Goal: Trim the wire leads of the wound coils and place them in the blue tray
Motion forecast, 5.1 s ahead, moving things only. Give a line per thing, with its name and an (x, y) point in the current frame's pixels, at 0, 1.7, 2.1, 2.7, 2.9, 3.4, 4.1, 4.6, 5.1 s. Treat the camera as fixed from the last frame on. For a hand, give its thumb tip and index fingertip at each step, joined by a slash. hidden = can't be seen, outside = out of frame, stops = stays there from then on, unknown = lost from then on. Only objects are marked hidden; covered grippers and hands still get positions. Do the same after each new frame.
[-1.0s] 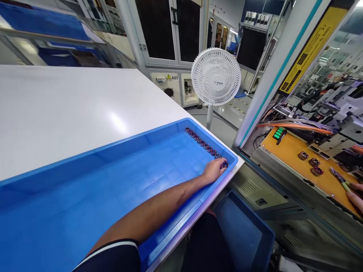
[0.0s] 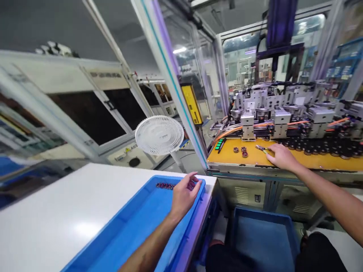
copper wound ring coil: (236, 150) (254, 261) (249, 251) (269, 254) (268, 253) (280, 262) outside outside outside
left hand: (201, 181)/(198, 175) outside/(242, 239) (258, 271)/(234, 237) (276, 266)/(255, 232) (274, 265)/(253, 230) outside/(278, 254) outside/(291, 263) outside/(294, 268) outside/(298, 271)

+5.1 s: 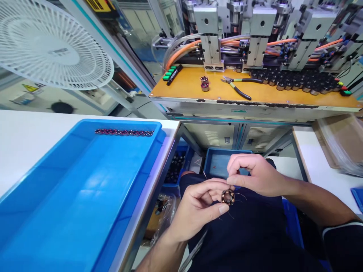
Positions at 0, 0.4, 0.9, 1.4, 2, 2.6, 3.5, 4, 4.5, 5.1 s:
copper wound ring coil: (228, 197) (227, 196) (224, 201) (222, 204) (214, 205) (217, 210) (225, 192) (225, 205) (228, 191) (228, 202)
left hand: (228, 209)/(229, 189) (229, 208)/(229, 191) (225, 219)/(226, 193) (226, 227)/(226, 197) (215, 231)/(221, 201) (214, 232)/(225, 205) (223, 202)/(226, 185) (205, 239)/(206, 212) (227, 198)/(233, 188) (214, 213)/(225, 194)
right hand: (225, 181)/(233, 186) (232, 191)/(233, 194) (232, 198)/(234, 207) (231, 199)/(233, 208) (240, 206)/(238, 204) (229, 214)/(229, 211) (236, 195)/(232, 202) (240, 200)/(236, 204) (240, 198)/(238, 201) (244, 196)/(238, 207)

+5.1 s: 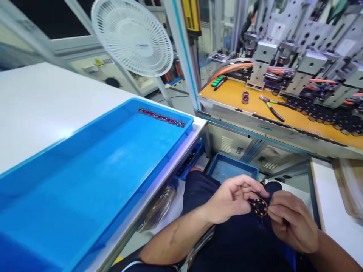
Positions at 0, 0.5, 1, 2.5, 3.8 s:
copper wound ring coil: (260, 207) (251, 193) (258, 193) (256, 188) (263, 187)
left hand: (254, 211)/(256, 199) (249, 221)/(242, 201) (258, 202)/(255, 195) (253, 200)/(248, 191) (254, 195)/(265, 184)
right hand: (274, 206)/(269, 215) (265, 196)/(262, 199) (272, 199)/(267, 202) (263, 196)/(264, 203) (266, 197)/(268, 195)

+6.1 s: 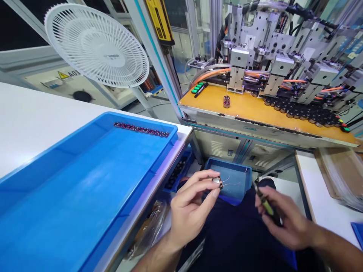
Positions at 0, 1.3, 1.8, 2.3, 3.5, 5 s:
copper wound ring coil: (218, 182) (221, 186) (221, 188) (223, 191) (222, 194) (119, 184)
green and black cutting pliers: hidden (245, 203) (254, 201) (252, 212) (247, 211) hidden
left hand: (217, 191)/(220, 188) (220, 194)/(224, 192) (215, 197)/(210, 190) (216, 197)/(225, 190) (214, 205)/(209, 192) (124, 186)/(128, 176)

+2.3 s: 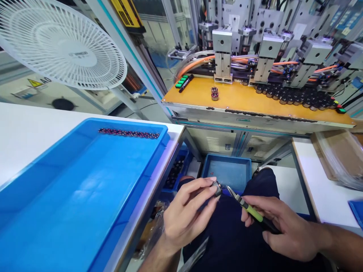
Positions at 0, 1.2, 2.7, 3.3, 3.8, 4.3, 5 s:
copper wound ring coil: (216, 189) (215, 193) (107, 193) (158, 144) (149, 138) hidden hidden
red wound ring coil: (215, 96) (215, 96) (215, 96) (215, 96) (215, 96) (215, 96) (210, 125)
green and black cutting pliers: (247, 207) (243, 206) hidden hidden (242, 96) (239, 97) (244, 95)
left hand: (210, 195)/(217, 189) (209, 204)/(199, 193) (113, 194)/(118, 183) (160, 147)/(161, 141) (149, 142)/(150, 135) (209, 103)/(202, 89) (216, 130)/(197, 111)
right hand: (263, 233)/(248, 200) (261, 237)/(236, 202) unknown

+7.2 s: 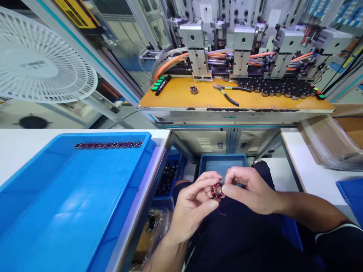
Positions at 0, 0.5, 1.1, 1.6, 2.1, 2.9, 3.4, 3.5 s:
red wound ring coil: (218, 190) (221, 193) (231, 202) (228, 197) (226, 203) (223, 205) (220, 212) (219, 212)
left hand: (215, 202)/(215, 182) (218, 204)/(219, 185) (230, 212)/(233, 193) (227, 207)/(228, 191) (223, 214)/(226, 195) (224, 224)/(228, 200) (215, 229)/(227, 202) (214, 228)/(225, 201)
right hand: (220, 188)/(229, 192) (226, 189)/(234, 191) (221, 186)/(230, 188) (231, 191)/(235, 193) (234, 196)/(236, 206) (234, 205)/(238, 215) (235, 213)/(229, 207) (232, 217)/(227, 211)

